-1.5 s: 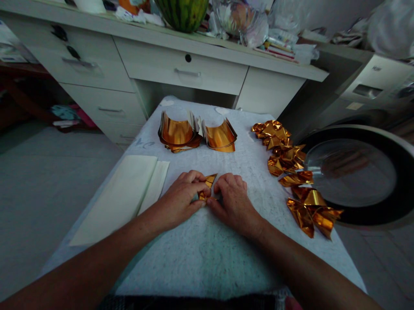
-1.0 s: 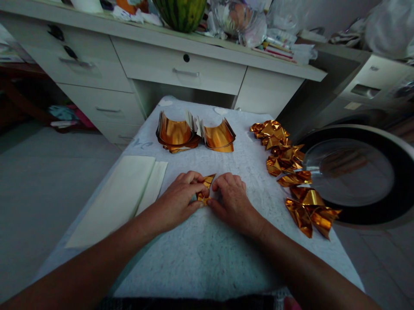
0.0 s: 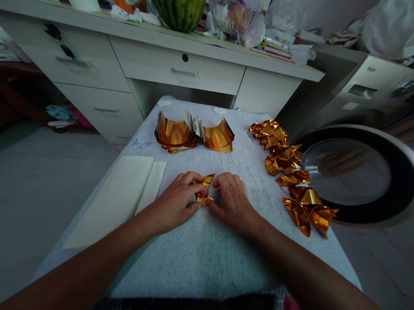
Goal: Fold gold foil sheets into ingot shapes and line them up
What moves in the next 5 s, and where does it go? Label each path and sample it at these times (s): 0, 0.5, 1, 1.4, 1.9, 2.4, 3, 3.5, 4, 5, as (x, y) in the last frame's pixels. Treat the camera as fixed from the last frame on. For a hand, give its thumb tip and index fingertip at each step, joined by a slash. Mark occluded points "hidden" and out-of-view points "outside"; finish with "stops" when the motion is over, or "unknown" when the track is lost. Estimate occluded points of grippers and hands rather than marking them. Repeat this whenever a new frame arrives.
folded gold foil sheet: (204, 191) (206, 188) (208, 193) (208, 193) (211, 185) (208, 189) (203, 191) (204, 188) stops
left hand: (197, 201)/(207, 199) (204, 201)/(207, 201) (202, 191)/(207, 191) (201, 194)/(198, 186) (195, 181)/(201, 184) (196, 181)/(201, 181) (197, 181)/(205, 182) (194, 181)/(201, 183) (197, 187)/(206, 190) (198, 217)/(203, 207)
right hand: (212, 200)/(212, 189) (215, 185)/(209, 174) (217, 186)/(215, 185) (222, 190)/(219, 188) (220, 187)/(223, 185) (216, 192)/(217, 177) (216, 196)/(212, 192) (215, 200)/(209, 205) (209, 213)/(208, 212) (209, 211)/(204, 210)

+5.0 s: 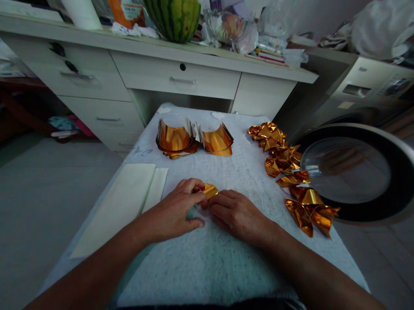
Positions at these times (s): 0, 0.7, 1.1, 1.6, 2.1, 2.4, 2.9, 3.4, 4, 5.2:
left hand: (201, 222)/(205, 212) (205, 204)/(206, 209) (203, 206)/(202, 209) stops
right hand: (211, 215)/(207, 215) (224, 208)/(210, 203) (218, 204)/(213, 206) (213, 209)/(210, 205) (219, 203)/(212, 203) (215, 205)/(211, 204) (212, 207)/(210, 211) (212, 208)/(211, 207) (211, 207)/(212, 206) (211, 209)/(207, 205)

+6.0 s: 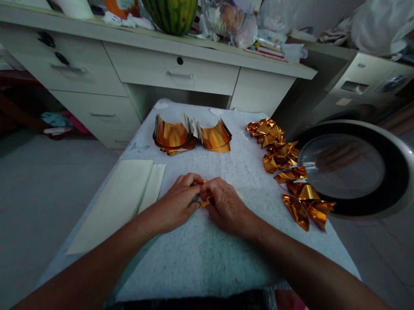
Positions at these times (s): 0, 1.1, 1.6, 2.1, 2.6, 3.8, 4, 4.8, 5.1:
folded gold foil sheet: (204, 195) (206, 193) (208, 186) stops
left hand: (196, 201)/(207, 197) (197, 202)/(205, 202) (200, 193)/(205, 193) (193, 187)/(203, 188) (196, 188)/(197, 192) (198, 194)/(198, 197) (198, 194)/(198, 197) (200, 195)/(204, 194) (199, 194)/(202, 195)
right hand: (214, 206)/(204, 199) (222, 205)/(212, 202) (226, 197)/(220, 197) (220, 198)/(213, 197) (217, 196)/(212, 200) (220, 197)/(214, 196) (219, 195)/(215, 197) stops

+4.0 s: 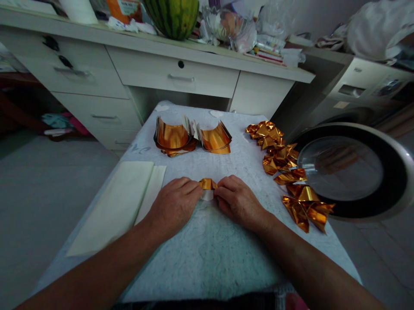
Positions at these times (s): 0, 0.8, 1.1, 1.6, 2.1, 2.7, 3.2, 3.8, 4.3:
left hand: (199, 195)/(198, 199) (200, 197)/(204, 196) (199, 196)/(202, 197) (199, 193)/(196, 198) (197, 192)/(195, 195) (193, 192)/(198, 190) (190, 191)/(198, 192) (198, 192)/(198, 193) (193, 192)/(198, 193)
right hand: (219, 197)/(215, 199) (219, 197)/(213, 196) (218, 194)/(215, 198) (219, 192)/(217, 194) (217, 189)/(217, 190) (217, 189)/(219, 190) (217, 190)/(208, 193) (205, 189)/(210, 190) (209, 190)/(210, 189)

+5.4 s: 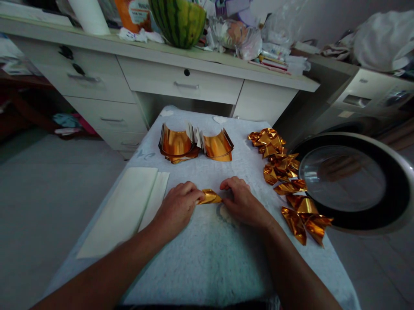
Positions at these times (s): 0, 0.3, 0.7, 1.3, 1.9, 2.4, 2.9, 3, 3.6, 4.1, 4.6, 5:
left hand: (197, 199)/(204, 201) (197, 200)/(205, 202) (192, 200)/(203, 201) (198, 210)/(201, 203) (198, 196)/(202, 197) (196, 197)/(202, 195) (194, 198)/(200, 198) (194, 198)/(198, 197) (194, 198)/(198, 196) (198, 202)/(206, 196) (195, 192)/(199, 196) (197, 193)/(200, 196)
right hand: (228, 200)/(220, 191) (207, 198)/(208, 199) (204, 201)/(207, 197) (219, 206)/(210, 196) (214, 197)/(213, 198) (220, 197)/(215, 196) (218, 197)/(214, 193) (217, 199)/(213, 192) (217, 196)/(214, 191) (218, 191)/(217, 194) (213, 199)/(212, 199) (214, 194)/(211, 197)

